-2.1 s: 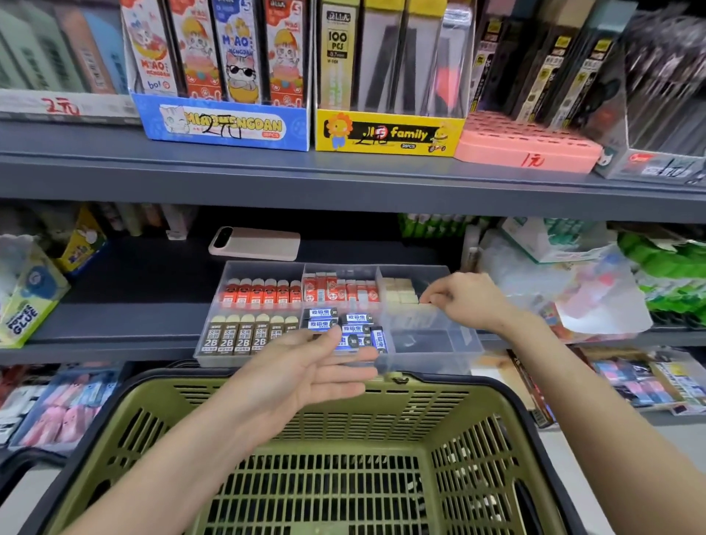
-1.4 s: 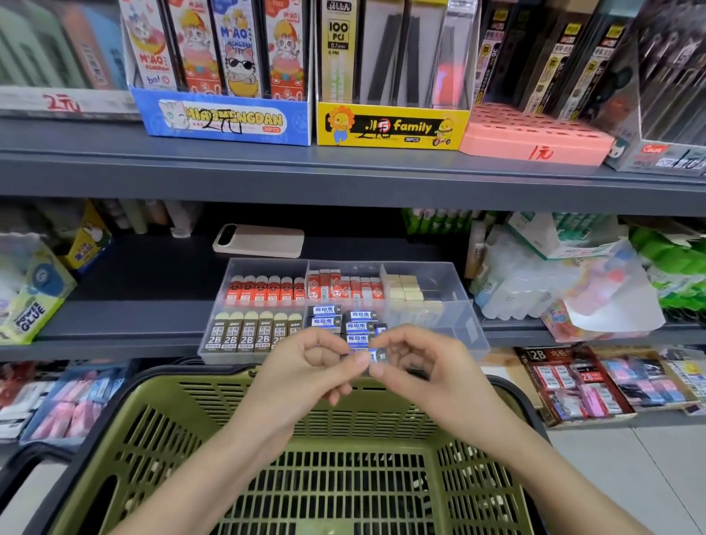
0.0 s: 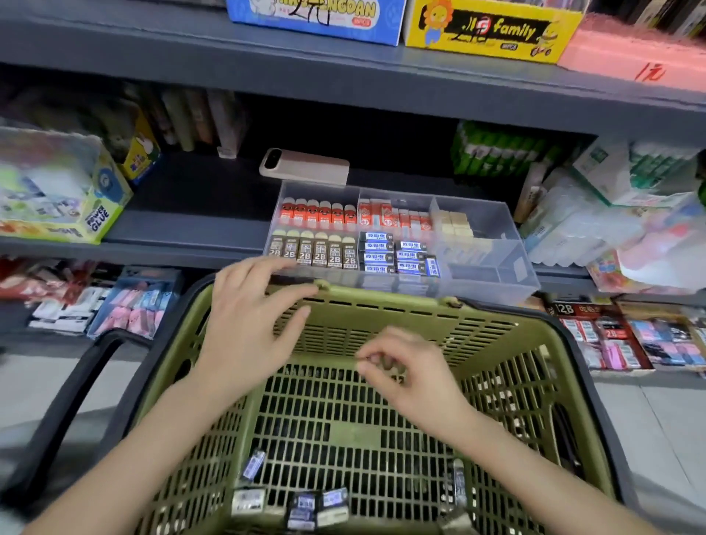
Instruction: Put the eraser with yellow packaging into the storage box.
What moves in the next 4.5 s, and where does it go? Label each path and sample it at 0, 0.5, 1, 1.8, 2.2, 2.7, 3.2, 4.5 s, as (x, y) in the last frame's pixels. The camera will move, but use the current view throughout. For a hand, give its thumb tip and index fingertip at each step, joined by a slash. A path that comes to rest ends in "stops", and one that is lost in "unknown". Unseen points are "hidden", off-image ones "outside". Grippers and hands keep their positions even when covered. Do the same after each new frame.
yellow-wrapped eraser: (333, 515) (326, 520) (304, 440) (183, 406) (166, 413) (178, 409) hidden (211, 444)
yellow-wrapped eraser: (248, 501) (248, 501) (248, 501) (248, 501) (248, 501) (248, 501) (248, 501) (299, 396)
blue and black eraser: (301, 518) (301, 518) (301, 518) (301, 518) (301, 518) (298, 514) (226, 407) (248, 411)
blue and black eraser: (254, 464) (254, 464) (254, 464) (254, 464) (254, 464) (254, 464) (254, 464) (323, 398)
blue and black eraser: (303, 502) (303, 502) (297, 474) (300, 471) (298, 483) (276, 451) (244, 403) (267, 410)
blue and black eraser: (334, 497) (324, 504) (292, 444) (208, 395) (192, 402) (203, 400) hidden hidden
left hand: (306, 307)/(311, 292) (301, 367)/(311, 357) (324, 388)/(317, 395) (238, 366)/(254, 349) (233, 362)/(248, 349) (239, 356)/(255, 353) (242, 338)/(257, 381) (284, 365)/(299, 388)
right hand: (355, 362)/(354, 356) (335, 519)/(334, 479) (298, 454)/(309, 439) (311, 472)/(313, 473) (296, 496)/(284, 485) (283, 524)/(291, 509) (194, 429)/(202, 391) (306, 419)/(304, 379)

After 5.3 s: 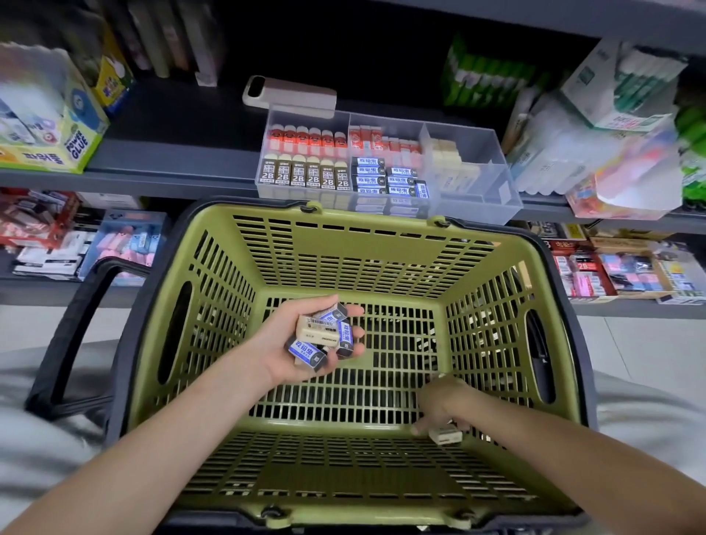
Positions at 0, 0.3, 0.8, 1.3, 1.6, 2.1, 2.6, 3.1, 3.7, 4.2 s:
yellow-wrapped eraser: hidden hidden hidden hidden hidden (345, 246) (351, 247) (368, 244) (378, 241) (387, 239)
yellow-wrapped eraser: (317, 331) (313, 326) (334, 303) (354, 259) (363, 222) (350, 208) (356, 209) (377, 205) (395, 216) (488, 142)
yellow-wrapped eraser: (447, 436) (429, 423) (401, 284) (410, 233) (472, 183) (496, 137) (466, 164) (470, 160) (475, 155) (475, 155)
yellow-wrapped eraser: hidden hidden (372, 276) (381, 241) (408, 219) (294, 311) stops
blue and black eraser: (307, 352) (303, 348) (322, 326) (346, 281) (355, 244) (342, 230) (350, 230) (369, 227) (391, 241) (384, 218)
blue and black eraser: (330, 315) (325, 310) (345, 286) (365, 244) (371, 207) (359, 195) (365, 194) (386, 188) (392, 190) (396, 191)
blue and black eraser: (345, 336) (342, 332) (358, 308) (382, 260) (393, 222) (378, 209) (383, 211) (406, 209) (412, 206) (417, 204)
left hand: (347, 305)/(367, 320) (341, 301)/(362, 315) (366, 273)/(377, 293) (388, 234)/(400, 257) (392, 196)/(410, 196) (374, 180)/(391, 180) (381, 183)/(397, 184) (408, 173)/(426, 188) (416, 180)/(434, 203) (415, 170)/(442, 183)
right hand: (412, 426)/(434, 406) (404, 422)/(404, 414) (370, 240)/(362, 274) (378, 182)/(395, 223) (458, 162)/(450, 183) (507, 130)/(498, 126) (478, 145)/(457, 149) (426, 159)/(412, 156) (402, 224)/(390, 207) (491, 122)/(495, 133)

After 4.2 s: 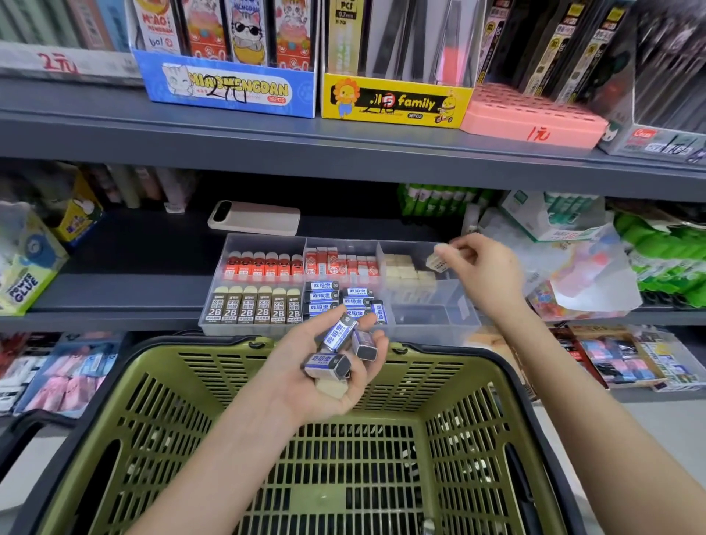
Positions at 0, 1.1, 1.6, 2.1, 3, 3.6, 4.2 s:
yellow-wrapped eraser: (332, 386) (305, 389) (250, 399) (236, 389) (252, 381) (244, 388) (269, 384)
yellow-wrapped eraser: (438, 260) (420, 267) stops
blue and black eraser: (327, 365) (303, 365) (371, 290) (357, 288) stops
blue and black eraser: (339, 333) (312, 335) (265, 350) (251, 343) (370, 293) (354, 302) (355, 305)
blue and black eraser: (363, 344) hidden (293, 365) (281, 358) (300, 361) (295, 341) (330, 333)
blue and black eraser: hidden hidden (268, 389) (252, 379) (277, 380) (267, 370) (288, 364)
left hand: (359, 309)/(387, 321) (332, 308)/(342, 326) (287, 325)/(314, 338) (271, 315)/(300, 329) (298, 323)/(329, 342) (295, 321)/(313, 329) (323, 325)/(331, 313)
right hand: (437, 244)/(444, 251) (306, 379)/(309, 345) (376, 299)/(378, 290) (359, 290)/(363, 280) (375, 287)/(379, 274) (362, 310)/(368, 313) (324, 332)/(321, 324)

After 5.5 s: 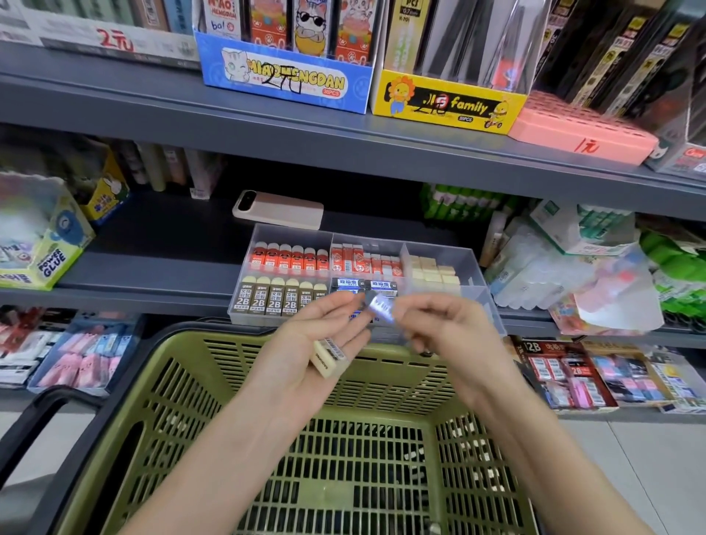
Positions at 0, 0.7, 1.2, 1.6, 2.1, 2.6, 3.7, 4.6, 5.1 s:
yellow-wrapped eraser: (327, 357) (293, 362) (367, 316) (466, 256) (446, 265) stops
yellow-wrapped eraser: (262, 440) (262, 440) (262, 440) (262, 440) (262, 440) (262, 440) (303, 460) (195, 316) (193, 288)
long black 2B eraser: hidden hidden hidden hidden hidden outside outside (295, 325) (242, 292)
left hand: (355, 323)/(360, 299) (303, 333)/(316, 318) (375, 308)/(378, 285) (401, 327)/(401, 291) (387, 339)/(387, 308) (317, 347)/(316, 322) (306, 455)/(312, 437) (199, 299)/(206, 293) (190, 270)/(201, 265)
right hand: (389, 317)/(387, 313) (391, 282)/(387, 288) (375, 324)/(368, 326) (471, 252)/(476, 248) (445, 255)/(442, 254) (426, 310)/(421, 308) (412, 523)/(423, 505) (297, 290)/(316, 284) (261, 265)/(247, 275)

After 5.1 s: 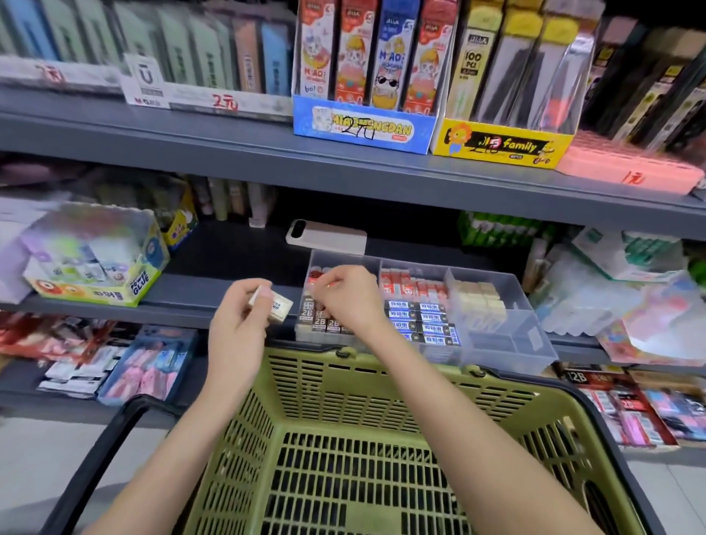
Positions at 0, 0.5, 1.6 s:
yellow-wrapped eraser: (274, 304) (324, 285) hidden
left hand: (265, 289)/(276, 285) (320, 274)/(318, 272) (494, 344)/(481, 311)
right hand: (321, 286)/(309, 294) (337, 272)/(330, 285) (513, 291)/(516, 305)

